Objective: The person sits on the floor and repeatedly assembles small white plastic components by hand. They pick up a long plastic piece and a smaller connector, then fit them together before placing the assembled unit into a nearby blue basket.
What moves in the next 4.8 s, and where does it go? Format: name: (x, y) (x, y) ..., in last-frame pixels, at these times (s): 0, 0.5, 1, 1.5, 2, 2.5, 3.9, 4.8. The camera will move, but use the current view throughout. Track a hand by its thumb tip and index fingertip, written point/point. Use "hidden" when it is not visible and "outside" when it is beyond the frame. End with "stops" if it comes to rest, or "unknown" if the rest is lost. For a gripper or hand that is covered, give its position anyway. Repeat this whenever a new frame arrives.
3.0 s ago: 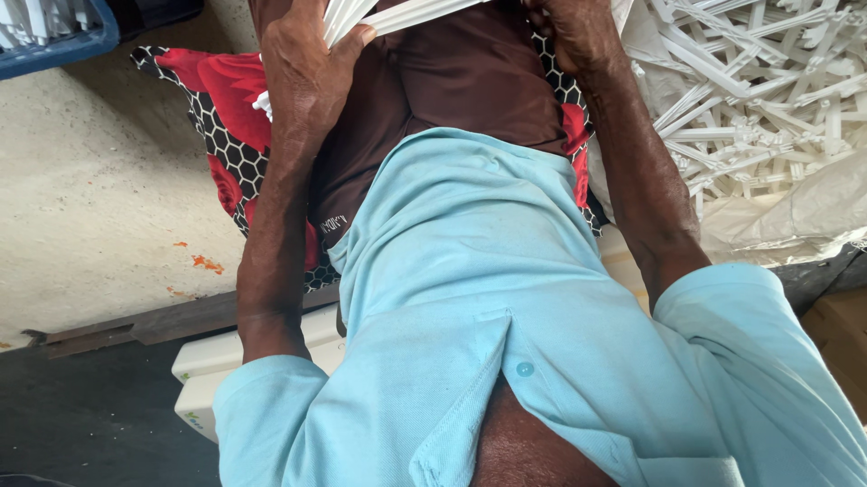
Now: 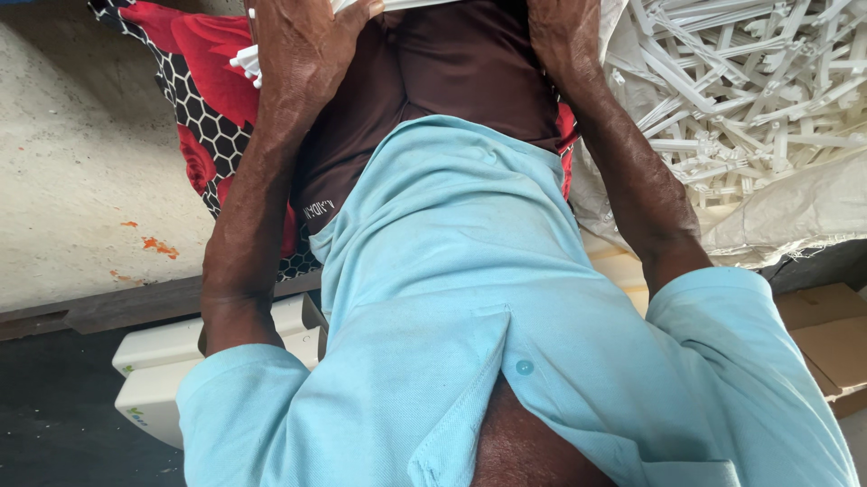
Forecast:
bunch of long white plastic pieces: (339, 11) (351, 6) outside outside (376, 3) outside outside outside
small white plastic connectors: hidden outside (590, 6) outside outside outside outside outside

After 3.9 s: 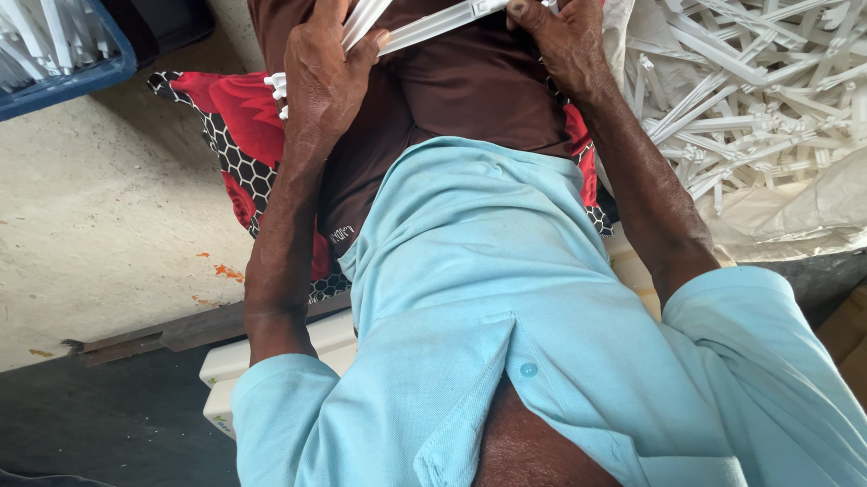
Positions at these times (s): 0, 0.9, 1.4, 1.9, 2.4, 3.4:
bunch of long white plastic pieces: (379, 38) (385, 37) (384, 20) (387, 26) stops
small white plastic connectors: (547, 5) (505, 11) hidden hidden hidden hidden
left hand: (388, 30)/outside (395, 35)/outside (388, 22)/outside (397, 29)/(367, 6) (393, 29)/outside (398, 26)/(368, 26)
right hand: (514, 4)/(520, 20) (519, 12)/(526, 13) outside/(516, 16) outside/(522, 8) outside/(527, 1) outside/(534, 13)

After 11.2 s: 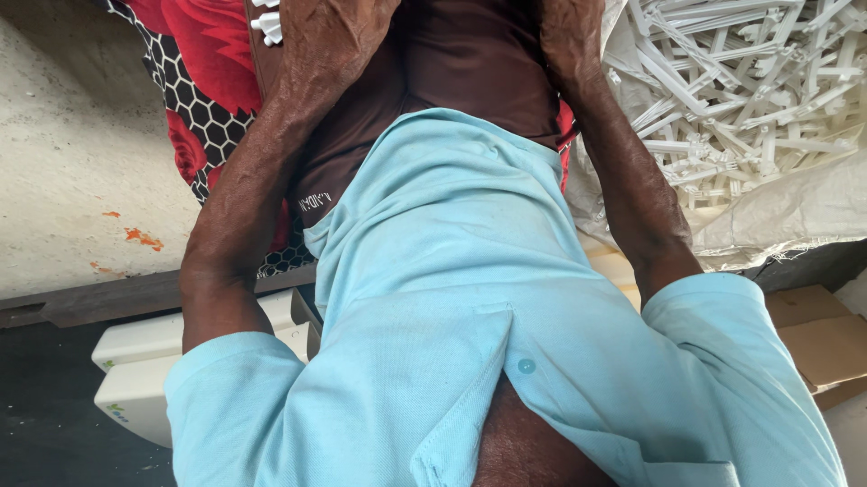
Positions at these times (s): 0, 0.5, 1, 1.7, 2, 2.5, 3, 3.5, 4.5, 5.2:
bunch of long white plastic pieces: (268, 23) hidden hidden outside outside outside outside stops
small white plastic connectors: hidden (574, 6) outside outside outside outside outside outside outside outside

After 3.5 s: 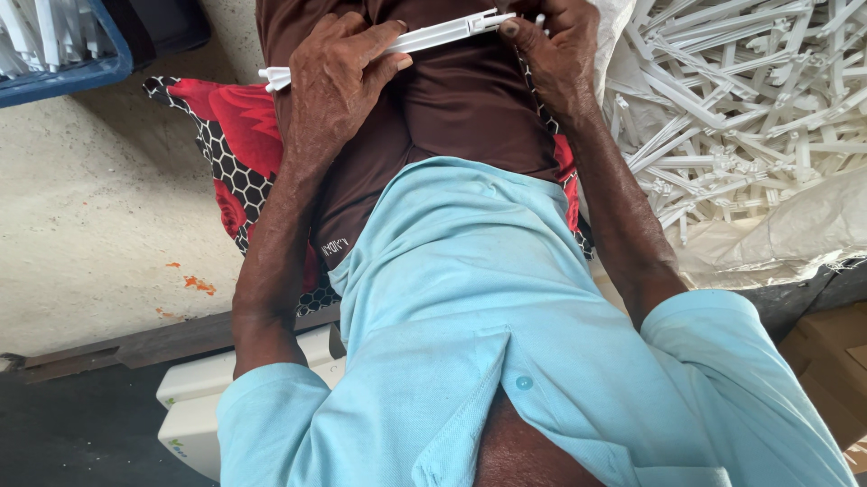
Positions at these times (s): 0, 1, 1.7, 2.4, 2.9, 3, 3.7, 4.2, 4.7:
left hand: (412, 63)/(398, 23) (410, 66)/(399, 32) (411, 66)/(399, 32) (412, 67)/(401, 35) (410, 66)/(400, 36) (409, 64)/(400, 34) (413, 66)/(399, 38) (414, 66)/(397, 43) (411, 67)/(393, 47)
right hand: (502, 21)/(512, 15) (508, 9)/(513, 41) (518, 13)/(516, 28) (511, 13)/(515, 43) (511, 14)/(511, 35) (519, 2)/(519, 27) (512, 30)/(521, 35) (516, 33)/(513, 30) (520, 39)/(516, 32)

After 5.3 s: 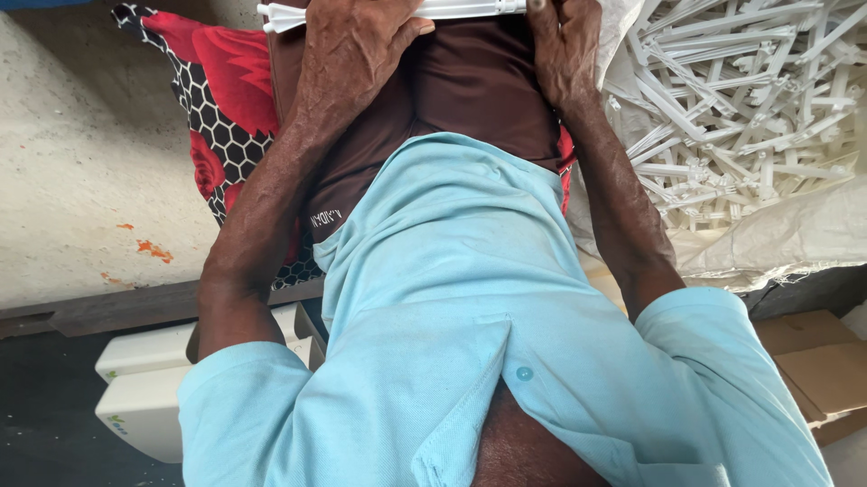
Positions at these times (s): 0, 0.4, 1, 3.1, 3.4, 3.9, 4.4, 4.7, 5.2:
bunch of long white plastic pieces: hidden hidden hidden hidden hidden hidden hidden (647, 65) (715, 78)
left hand: (426, 30)/(408, 10) (420, 36)/(400, 8) (421, 33)/(406, 15) outside outside outside outside outside outside

